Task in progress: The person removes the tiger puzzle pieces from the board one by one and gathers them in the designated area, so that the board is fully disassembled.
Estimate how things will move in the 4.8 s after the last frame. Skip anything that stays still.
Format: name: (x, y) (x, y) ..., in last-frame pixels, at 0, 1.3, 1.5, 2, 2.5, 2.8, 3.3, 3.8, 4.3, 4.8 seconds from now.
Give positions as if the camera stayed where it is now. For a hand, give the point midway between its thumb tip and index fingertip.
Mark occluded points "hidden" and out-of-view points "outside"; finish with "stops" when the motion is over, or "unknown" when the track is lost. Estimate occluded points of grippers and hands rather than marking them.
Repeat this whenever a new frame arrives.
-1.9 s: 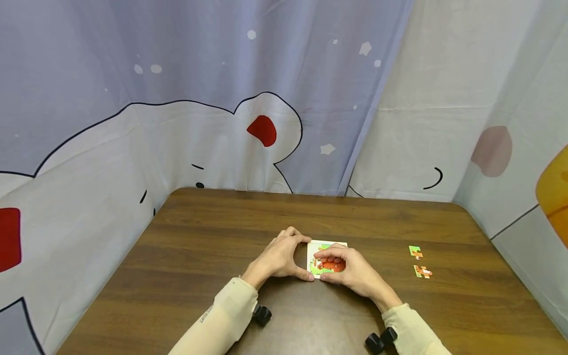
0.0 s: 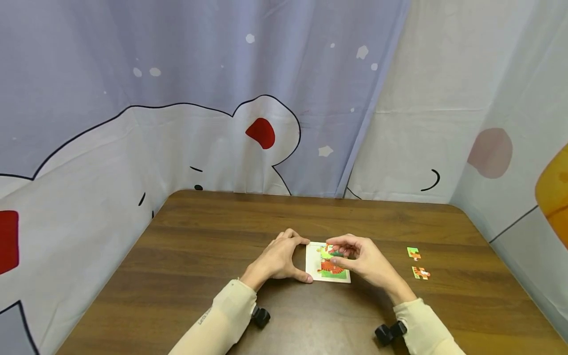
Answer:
green corner puzzle piece with red and white patch: (328, 251) (402, 230) (413, 232) (434, 236) (440, 257) (438, 271) (432, 287) (430, 295) stops
right hand: (325, 251) (399, 230) (408, 232) (431, 236) (437, 257) (435, 268) (429, 283) (427, 291) stops

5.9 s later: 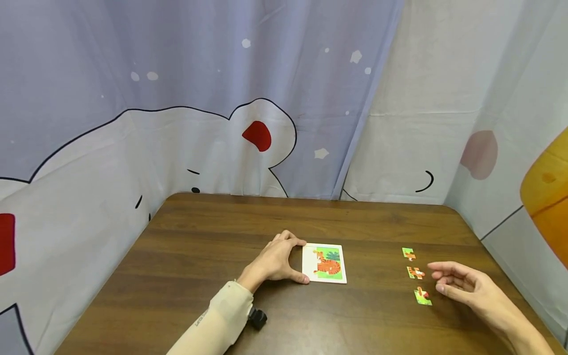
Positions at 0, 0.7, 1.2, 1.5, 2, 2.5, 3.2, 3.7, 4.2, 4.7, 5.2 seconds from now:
right hand: (429, 274) (406, 244) (374, 224) (360, 221) (342, 223) (325, 233) (318, 241) (317, 245) (313, 250) (312, 254) (311, 255)

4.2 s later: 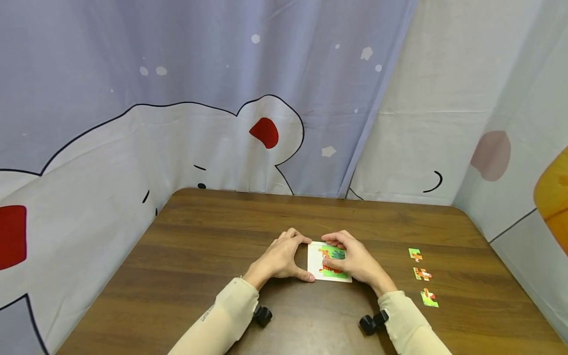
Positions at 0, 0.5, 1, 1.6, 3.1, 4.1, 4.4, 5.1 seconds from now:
green and orange edge puzzle piece: (328, 249) (327, 251) (327, 251) (327, 251) (329, 248) (330, 244) (339, 239) (368, 226)
right hand: (319, 248) (318, 253) (316, 253) (317, 254) (326, 247) (327, 244) (334, 239) (363, 226)

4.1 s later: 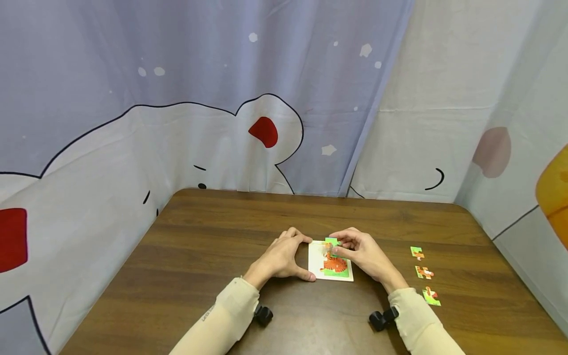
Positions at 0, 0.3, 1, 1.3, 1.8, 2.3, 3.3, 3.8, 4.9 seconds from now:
green and orange edge puzzle piece: (330, 244) (340, 238) (369, 225) (381, 226) (392, 232) (391, 240) (389, 248) stops
right hand: (327, 243) (335, 238) (364, 225) (376, 224) (387, 230) (387, 238) (384, 244) stops

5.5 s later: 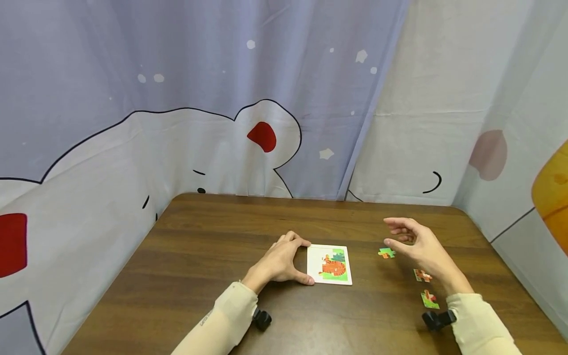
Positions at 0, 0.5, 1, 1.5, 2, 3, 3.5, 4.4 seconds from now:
right hand: (379, 229) (373, 228) (368, 225) (351, 225) (341, 226) (330, 241) (327, 254) (324, 262)

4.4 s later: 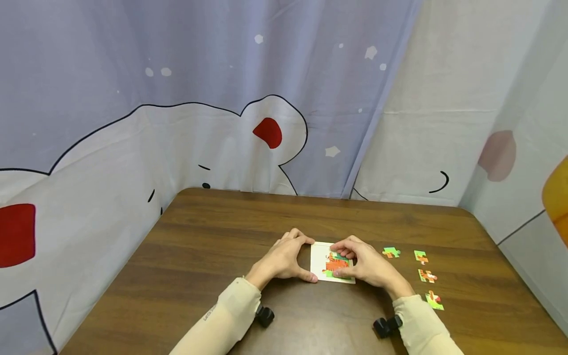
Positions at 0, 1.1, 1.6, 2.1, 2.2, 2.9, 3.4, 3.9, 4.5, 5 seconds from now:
orange center puzzle piece: (333, 261) (332, 261) (333, 259) (334, 259) (333, 259) (333, 256) (336, 255) (352, 241) (389, 234) (400, 240)
right hand: (328, 260) (328, 260) (328, 259) (328, 260) (329, 260) (331, 256) (332, 253) (348, 241) (383, 233) (396, 238)

